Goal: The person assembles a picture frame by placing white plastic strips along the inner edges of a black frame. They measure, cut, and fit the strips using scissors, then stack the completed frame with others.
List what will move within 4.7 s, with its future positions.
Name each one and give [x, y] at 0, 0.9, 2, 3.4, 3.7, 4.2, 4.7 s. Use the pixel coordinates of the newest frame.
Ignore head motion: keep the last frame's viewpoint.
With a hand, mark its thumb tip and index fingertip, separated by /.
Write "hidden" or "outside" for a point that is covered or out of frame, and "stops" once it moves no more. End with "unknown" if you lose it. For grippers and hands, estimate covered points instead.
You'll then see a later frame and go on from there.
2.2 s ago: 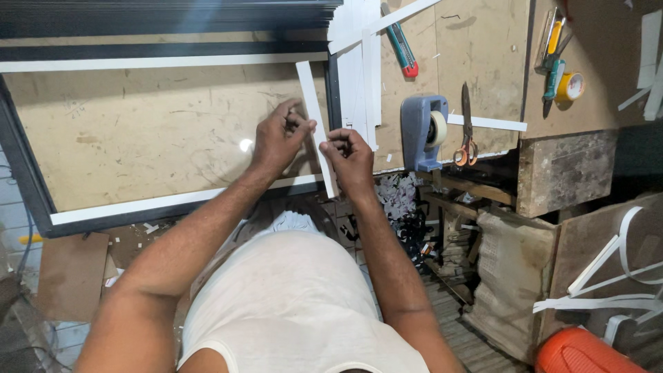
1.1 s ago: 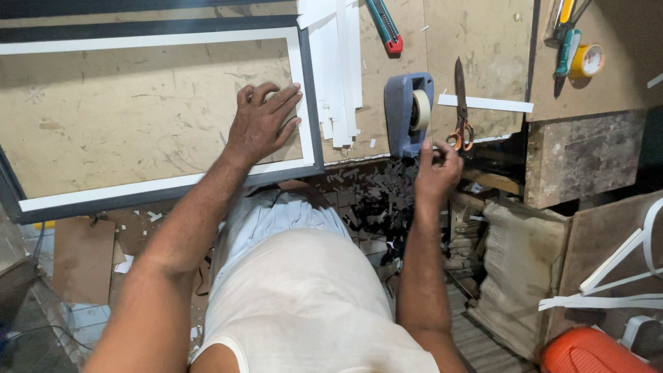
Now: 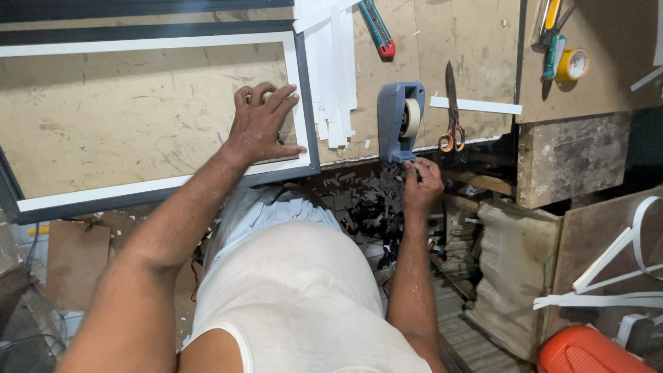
left hand: [300, 157]/[291, 99] [287, 167]/[293, 98] [287, 169]/[293, 99] [285, 169]/[290, 98] [292, 147]/[291, 96] [297, 110]/[298, 94] [313, 52]/[302, 30]
right hand: [406, 164]/[409, 165] [307, 162]/[325, 149] [308, 164]/[311, 154] [302, 180]/[325, 175] [385, 153]/[399, 155] [414, 147]/[410, 152] [405, 161]/[407, 163]

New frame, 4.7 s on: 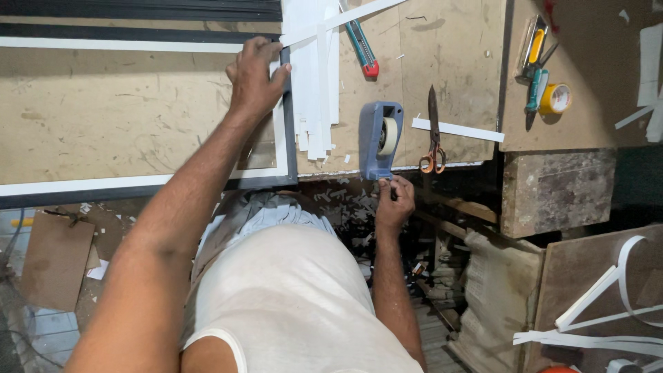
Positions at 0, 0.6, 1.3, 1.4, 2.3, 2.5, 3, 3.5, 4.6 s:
short white strip: hidden hidden hidden hidden hidden hidden [319, 96] [336, 114] [212, 164]
left hand: [292, 66]/[283, 45] [332, 87]/[333, 67] [271, 82]/[273, 82] [267, 73]/[269, 73] [267, 68]/[244, 45] [267, 68]/[247, 46] [268, 68]/[263, 44] [268, 67]/[259, 24] [204, 159]/[217, 157]
right hand: [382, 179]/[384, 182] [346, 187]/[350, 185] [267, 86]/[283, 63] [270, 65]/[273, 62] [266, 38]/[265, 30] [262, 33]/[268, 14] [312, 97]/[333, 92] [331, 112]/[325, 118] [389, 176]/[384, 179]

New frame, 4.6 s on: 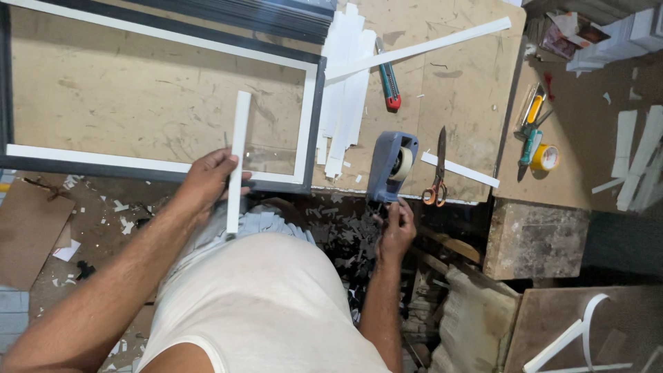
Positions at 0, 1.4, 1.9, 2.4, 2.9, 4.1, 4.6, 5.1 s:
short white strip: [238, 164] [3, 69] [2, 70] [7, 70] [14, 72] [1, 71] [6, 78] [6, 78]
left hand: [233, 158]/[243, 158] outside outside outside outside outside outside outside/[5, 176]
right hand: [397, 203]/[391, 205] [171, 232]/[175, 234] [117, 217]/[124, 217] [35, 183]/[39, 182] outside/[24, 145] outside [251, 184]/[260, 194] [395, 186]/[393, 190]

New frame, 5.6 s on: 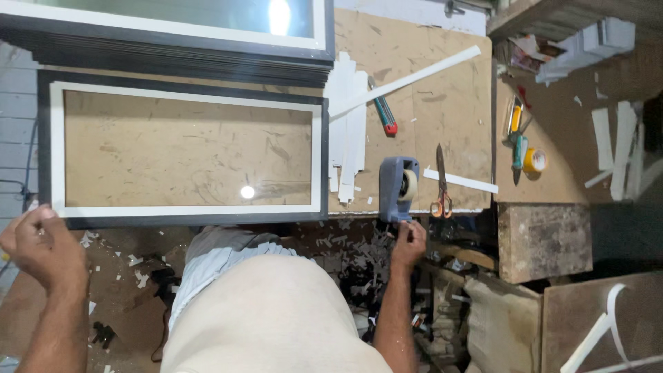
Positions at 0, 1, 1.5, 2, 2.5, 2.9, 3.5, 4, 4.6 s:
black picture frame with white border: [186, 151] [186, 151] [186, 151] [186, 151] [186, 151] [186, 151] [186, 151] [189, 148] [158, 171]
short white strip: [58, 148] [58, 148] [58, 148] [32, 95] outside outside outside outside outside
left hand: [46, 219]/[51, 218] [136, 150]/[133, 145] [52, 101]/[55, 101] [91, 128]/[68, 109] [92, 129]/[67, 112] [84, 133]/[67, 114] [86, 130]/[65, 103] [59, 190]/[35, 178] outside
right hand: [404, 220]/[404, 221] [127, 164]/[134, 143] [54, 94]/[64, 96] [53, 79]/[60, 78] [33, 77]/[34, 69] [56, 94]/[35, 77] [76, 78]/[53, 53] [308, 194]/[327, 181] [349, 202]/[356, 192]

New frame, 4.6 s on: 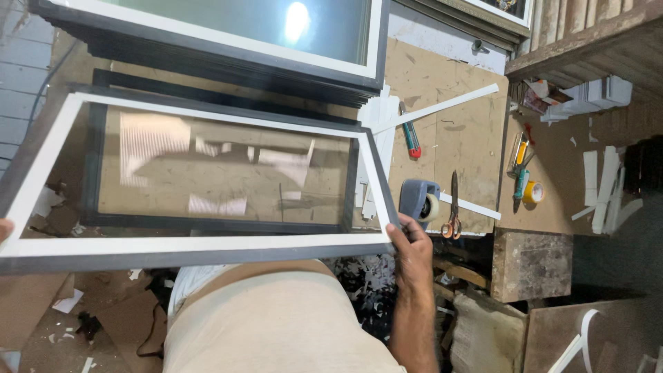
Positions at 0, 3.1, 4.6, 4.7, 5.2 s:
black picture frame with white border: [207, 178] [250, 58] stops
clear glass pane: hidden outside [232, 167] stops
left hand: [41, 226]/[35, 203] [262, 162]/[252, 150] [114, 174]/[105, 152] [115, 173]/[102, 151] [100, 205]/[85, 195]
right hand: [387, 226]/[391, 215] outside [344, 205]/[348, 185] [343, 205]/[348, 185] [342, 223]/[352, 215]

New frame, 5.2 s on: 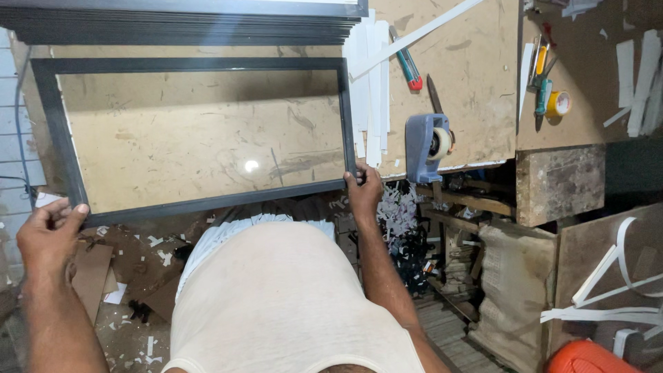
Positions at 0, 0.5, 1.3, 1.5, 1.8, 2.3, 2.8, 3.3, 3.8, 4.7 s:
long white strip: [420, 32] [420, 32] [397, 60] [305, 127] [276, 145] [206, 162] [224, 186] [218, 192] stops
long white strip: hidden hidden [405, 50] [301, 130] [125, 139] [64, 174] [42, 178] [46, 193] [132, 175] [195, 95]
left hand: [87, 202]/[69, 194] [88, 198]/[64, 188] [114, 204]/[90, 188] [235, 196]/[227, 160] [172, 184]/[175, 176] [60, 186]/[47, 183] [92, 190]/[57, 193] [101, 212]/[65, 204] [127, 197]/[139, 195] [46, 120]/[48, 115]
right hand: [347, 174]/[357, 164] [358, 154]/[369, 146] [324, 104]/[326, 97] [260, 185]/[258, 175] [396, 117]/[397, 110] [338, 157]/[340, 154] [342, 184]/[339, 174] [352, 194]/[344, 176] [314, 175]/[314, 160] [335, 86]/[336, 78]

